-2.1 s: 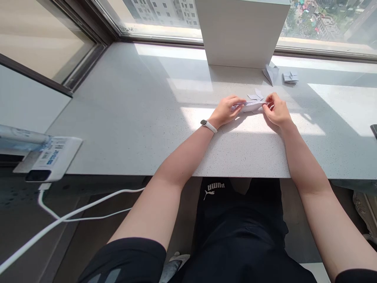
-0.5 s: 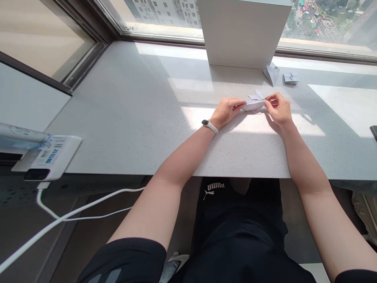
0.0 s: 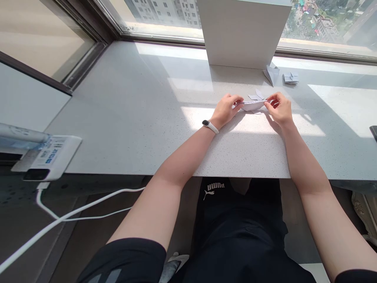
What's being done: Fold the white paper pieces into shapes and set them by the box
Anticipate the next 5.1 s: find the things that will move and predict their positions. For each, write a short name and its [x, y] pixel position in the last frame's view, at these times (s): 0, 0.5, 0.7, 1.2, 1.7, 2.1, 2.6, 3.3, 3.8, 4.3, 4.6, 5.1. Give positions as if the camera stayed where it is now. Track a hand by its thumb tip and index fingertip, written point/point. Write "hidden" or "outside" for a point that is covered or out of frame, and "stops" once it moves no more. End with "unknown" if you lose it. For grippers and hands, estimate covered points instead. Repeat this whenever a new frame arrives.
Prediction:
long folded paper boat: [254, 105] [254, 105] [254, 105] [254, 106] [256, 101] [278, 91] [265, 96] [270, 96] stops
small folded paper figure: [256, 96] [256, 96] [256, 96] [256, 96] [256, 96] [256, 100] [252, 106] [247, 111] [248, 112] [248, 112] [248, 112] [243, 108]
left hand: [240, 105]/[242, 104] [242, 104]/[243, 105] [242, 107]/[244, 106] [242, 107]/[244, 107] [240, 103]/[243, 102] [247, 112]/[253, 104] [249, 116]/[254, 104] [248, 116]/[252, 112] [249, 116]/[252, 112] [249, 116]/[253, 113] [249, 115]/[254, 107] [245, 104]/[247, 102]
right hand: [263, 104]/[265, 102] [263, 105]/[266, 103] [262, 105]/[266, 102] [263, 106]/[265, 103] [259, 101]/[263, 98] [284, 88]/[288, 94] [268, 93]/[274, 96] [277, 94]/[286, 90] [272, 82]/[282, 86] [278, 88]/[284, 89] [260, 101]/[262, 99] [247, 112]/[250, 109]

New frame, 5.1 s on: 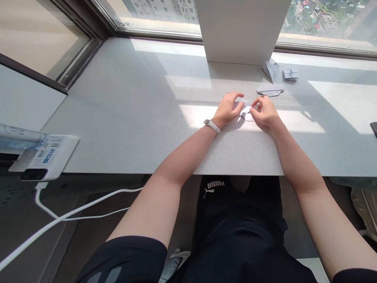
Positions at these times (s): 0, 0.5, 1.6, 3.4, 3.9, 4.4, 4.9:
small folded paper figure: [242, 106] [237, 103] [239, 91] [249, 103] [233, 84] [233, 85] [238, 89]
small folded paper strip: [247, 114] [244, 109] [241, 108] hidden [233, 111] [233, 116] [240, 106]
left hand: [244, 101]/[246, 100] [240, 95]/[242, 94] [235, 86]/[234, 94] [250, 101]/[244, 105] [233, 78]/[229, 91] [233, 79]/[230, 91] [238, 85]/[235, 95]
right hand: [246, 110]/[248, 107] [247, 112]/[254, 110] [245, 110]/[250, 104] [245, 98]/[247, 93] [237, 117]/[231, 106] [234, 115]/[234, 117] [242, 101]/[245, 101]

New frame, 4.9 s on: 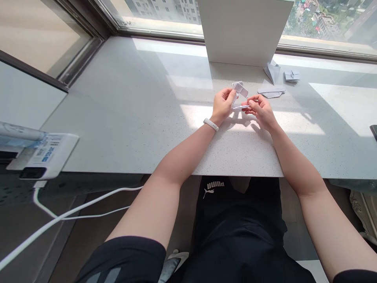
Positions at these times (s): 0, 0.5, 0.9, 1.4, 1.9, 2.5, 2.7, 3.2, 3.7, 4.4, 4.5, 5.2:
small folded paper figure: [240, 90] [245, 97] [248, 100] [248, 101] [249, 101] [249, 101] [247, 98] [246, 97] [247, 98] [295, 92] stops
small folded paper strip: [241, 107] [248, 103] hidden hidden hidden hidden hidden hidden hidden hidden hidden hidden
left hand: [239, 85]/[236, 95] [246, 92]/[242, 100] [246, 97]/[246, 104] [247, 98]/[244, 106] [251, 100]/[243, 108] [251, 97]/[244, 107] [247, 92]/[242, 104] [247, 91]/[240, 102] [247, 93]/[241, 105] stops
right hand: [244, 101]/[246, 102] [247, 98]/[249, 100] [248, 98]/[250, 99] [247, 99]/[251, 101] [246, 98]/[251, 102] [246, 98]/[251, 96] [246, 100]/[250, 99] [246, 99]/[251, 101] [248, 99]/[253, 101] [303, 96]/[305, 92] [301, 96]/[303, 92] [303, 96]/[300, 94]

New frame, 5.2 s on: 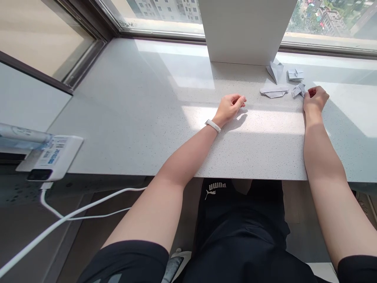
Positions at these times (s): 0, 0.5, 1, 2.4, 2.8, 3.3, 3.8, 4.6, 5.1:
long folded paper boat: [274, 92] [274, 92] [274, 92] [274, 92] [274, 92] [260, 106] [256, 130] stops
small folded paper figure: [299, 91] [299, 91] [299, 91] [299, 91] [299, 91] [299, 91] [275, 109] [264, 109] [261, 113]
triangular folded paper: [275, 72] [275, 72] [275, 72] [275, 72] [275, 72] [249, 90] [248, 105] [243, 103] [249, 107]
square folded paper: [296, 75] [296, 75] [296, 75] [296, 75] [296, 75] [258, 91] [253, 109] [253, 109] hidden
left hand: [248, 94]/[245, 104] [250, 99]/[249, 102] [252, 115]/[258, 107] [249, 106]/[249, 105] [248, 100]/[240, 104] [245, 97]/[243, 97] [251, 109]/[248, 96] [240, 91]/[238, 88] [241, 96]/[239, 90]
right hand: [307, 96]/[304, 93] [273, 95]/[272, 93] [248, 118]/[241, 115] [296, 78]/[295, 81] [310, 68]/[307, 68] [252, 100]/[250, 88] [274, 93]/[276, 86] [259, 112]/[258, 98] [263, 107]/[260, 92]

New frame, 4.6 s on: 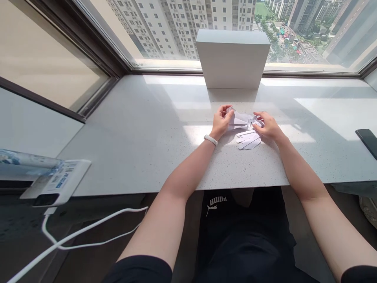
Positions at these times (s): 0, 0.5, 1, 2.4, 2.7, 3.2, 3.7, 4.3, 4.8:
long folded paper boat: [249, 141] [249, 141] [249, 141] [248, 145] [252, 140] [263, 110] [253, 121] [250, 121] [272, 102]
triangular folded paper: [237, 119] [242, 122] [244, 122] [242, 121] [242, 122] [241, 127] [238, 138] stops
square folded paper: [244, 125] hidden hidden hidden hidden [239, 119] [235, 113] [218, 104] [229, 109]
left hand: [234, 110]/[232, 107] [235, 113]/[233, 108] [242, 128]/[241, 114] [241, 120]/[239, 113] [243, 122]/[240, 112] [242, 123]/[240, 111] [240, 116]/[236, 114] [223, 100]/[219, 107] [234, 109]/[229, 110]
right hand: [252, 125]/[250, 114] [255, 121]/[251, 109] [250, 124]/[247, 120] [253, 147]/[252, 139] [253, 145]/[259, 137] [260, 112]/[265, 108] [252, 117]/[258, 118] [252, 119]/[257, 117] [273, 102]/[270, 101]

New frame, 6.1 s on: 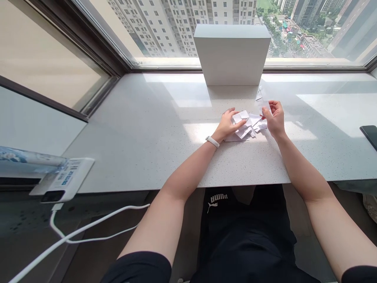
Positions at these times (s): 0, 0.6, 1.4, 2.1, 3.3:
long folded paper boat: [260, 106] [249, 116] [249, 116] [248, 122] hidden
triangular folded paper: [234, 138] [234, 138] [234, 138] [234, 138] [163, 121]
square folded paper: [241, 119] [240, 120] [238, 120] [237, 125] [182, 110]
right hand: [259, 105]/[264, 105] [248, 116]/[251, 114] [248, 115]/[253, 119] [250, 116]/[253, 113] [264, 104]/[265, 108]

